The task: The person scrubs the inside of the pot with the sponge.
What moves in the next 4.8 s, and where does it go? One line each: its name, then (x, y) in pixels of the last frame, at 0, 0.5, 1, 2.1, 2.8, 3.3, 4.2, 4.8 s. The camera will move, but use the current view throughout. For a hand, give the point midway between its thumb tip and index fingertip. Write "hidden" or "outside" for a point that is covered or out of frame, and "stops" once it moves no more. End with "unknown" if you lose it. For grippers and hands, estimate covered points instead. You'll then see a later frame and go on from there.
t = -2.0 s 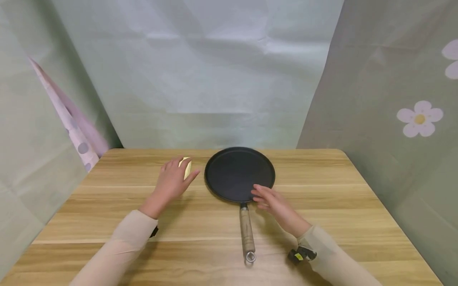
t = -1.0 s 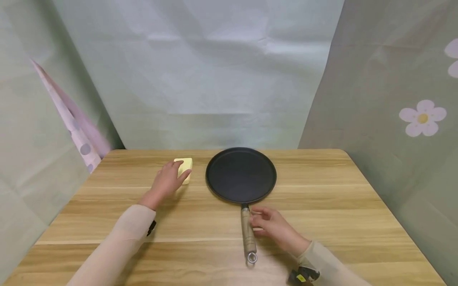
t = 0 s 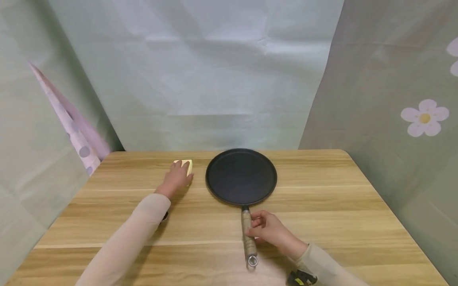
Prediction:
yellow sponge: (182, 171) (182, 171) (187, 166) (224, 166) (240, 180) (242, 185) stops
left hand: (182, 168) (181, 168) (186, 164) (222, 167) (237, 183) (238, 190) (236, 192) (237, 195)

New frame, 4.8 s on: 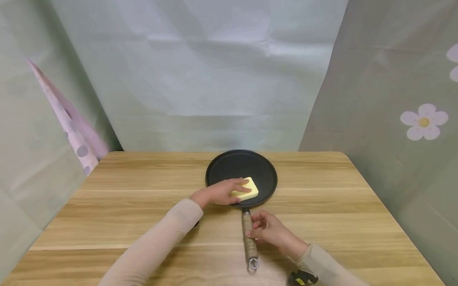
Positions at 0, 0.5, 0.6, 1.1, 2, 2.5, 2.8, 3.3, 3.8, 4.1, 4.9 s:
yellow sponge: (245, 189) (249, 191) (250, 191) (257, 190) (262, 182) (263, 178) (263, 176) (261, 170) (256, 165) (251, 163) (239, 162)
left hand: (238, 197) (242, 198) (244, 198) (250, 197) (258, 188) (259, 183) (260, 180) (258, 173) (254, 167) (249, 164) unknown

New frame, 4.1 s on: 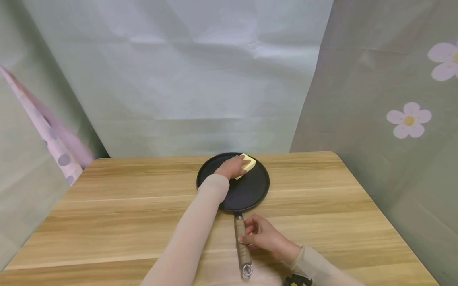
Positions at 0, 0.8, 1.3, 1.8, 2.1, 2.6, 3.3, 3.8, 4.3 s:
yellow sponge: (243, 165) (231, 165) (223, 165) (220, 167) (220, 168) (219, 171) (220, 178) (222, 181) (231, 186)

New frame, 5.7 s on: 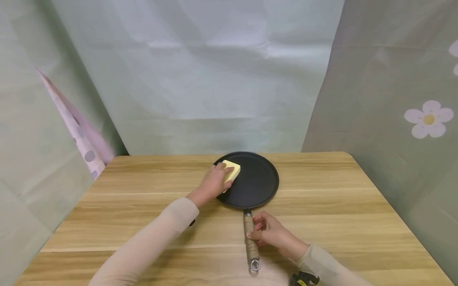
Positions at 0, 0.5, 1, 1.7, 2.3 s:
yellow sponge: (228, 174) (210, 170) (196, 170) (185, 173) (183, 175)
left hand: (225, 174) (207, 169) (192, 169) (181, 171) (180, 173)

